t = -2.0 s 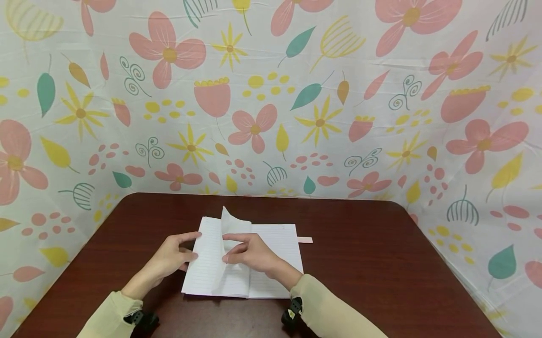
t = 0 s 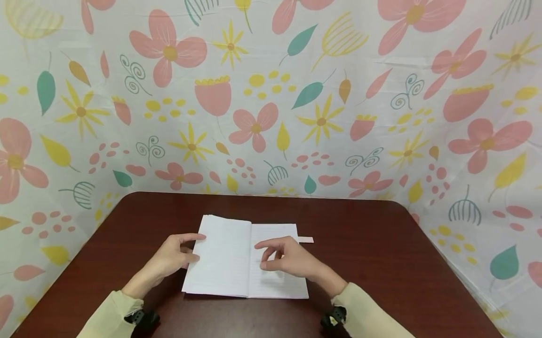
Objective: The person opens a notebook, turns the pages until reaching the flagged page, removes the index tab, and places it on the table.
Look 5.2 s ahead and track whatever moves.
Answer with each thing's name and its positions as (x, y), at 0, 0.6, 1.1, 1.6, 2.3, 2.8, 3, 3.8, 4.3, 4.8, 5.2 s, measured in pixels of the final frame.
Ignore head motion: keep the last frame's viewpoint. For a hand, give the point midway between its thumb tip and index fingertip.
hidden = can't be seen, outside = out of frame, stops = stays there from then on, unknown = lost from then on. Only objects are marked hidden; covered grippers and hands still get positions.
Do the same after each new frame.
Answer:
right hand: (266, 257) (300, 259) (306, 263) (307, 263) (306, 265) (305, 264) (305, 263) (305, 257) (307, 251) (306, 247) (300, 243)

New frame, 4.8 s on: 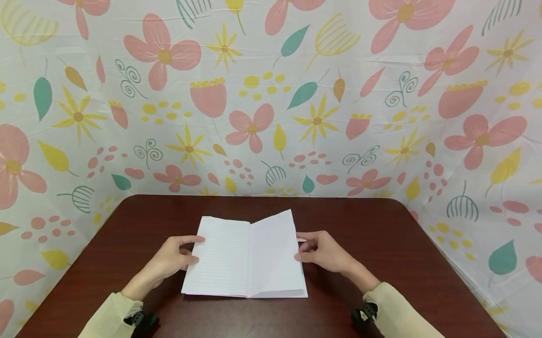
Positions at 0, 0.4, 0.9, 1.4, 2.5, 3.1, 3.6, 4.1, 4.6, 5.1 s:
right hand: (304, 246) (298, 242) (286, 239) (273, 238) (245, 243) (233, 246) (225, 255) (226, 258) (229, 257) (257, 249)

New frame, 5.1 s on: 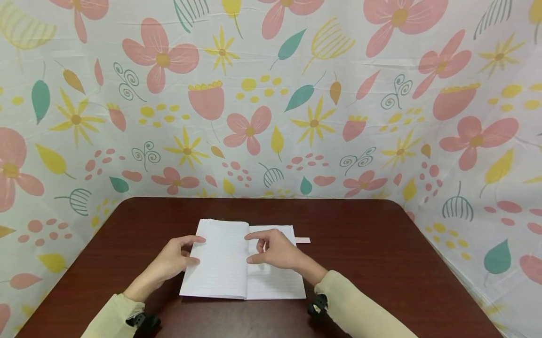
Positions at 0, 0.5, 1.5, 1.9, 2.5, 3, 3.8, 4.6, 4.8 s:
right hand: (255, 250) (286, 255) (303, 266) (302, 266) (301, 266) (301, 266) (302, 259) (302, 248) (301, 247)

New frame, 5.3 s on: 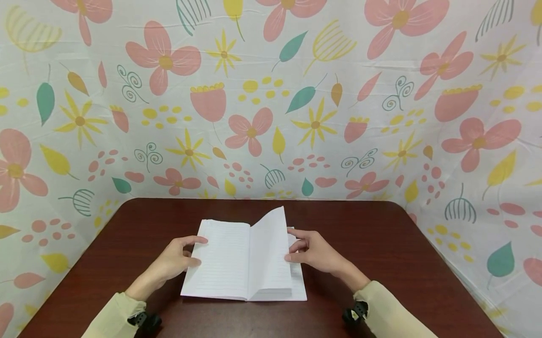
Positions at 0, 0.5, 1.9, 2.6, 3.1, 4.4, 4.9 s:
right hand: (294, 243) (284, 240) (247, 243) (236, 248) (231, 252) (244, 256) (283, 260)

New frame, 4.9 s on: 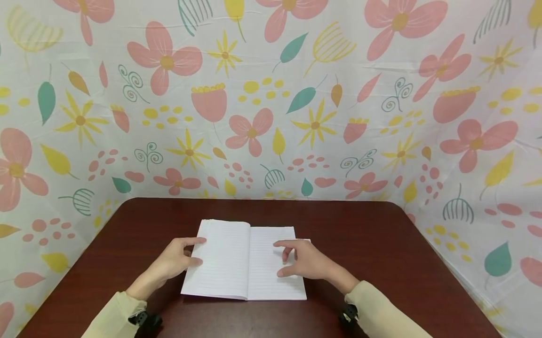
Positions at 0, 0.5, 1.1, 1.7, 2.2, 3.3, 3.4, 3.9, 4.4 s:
right hand: (283, 259) (300, 264) (302, 265) (302, 267) (302, 266) (299, 249) (299, 247) (297, 245) (291, 242)

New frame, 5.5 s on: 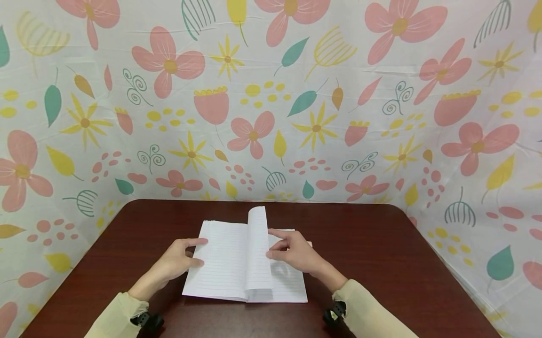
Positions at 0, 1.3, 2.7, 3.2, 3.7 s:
right hand: (275, 242) (246, 247) (229, 253) (231, 253) (259, 247)

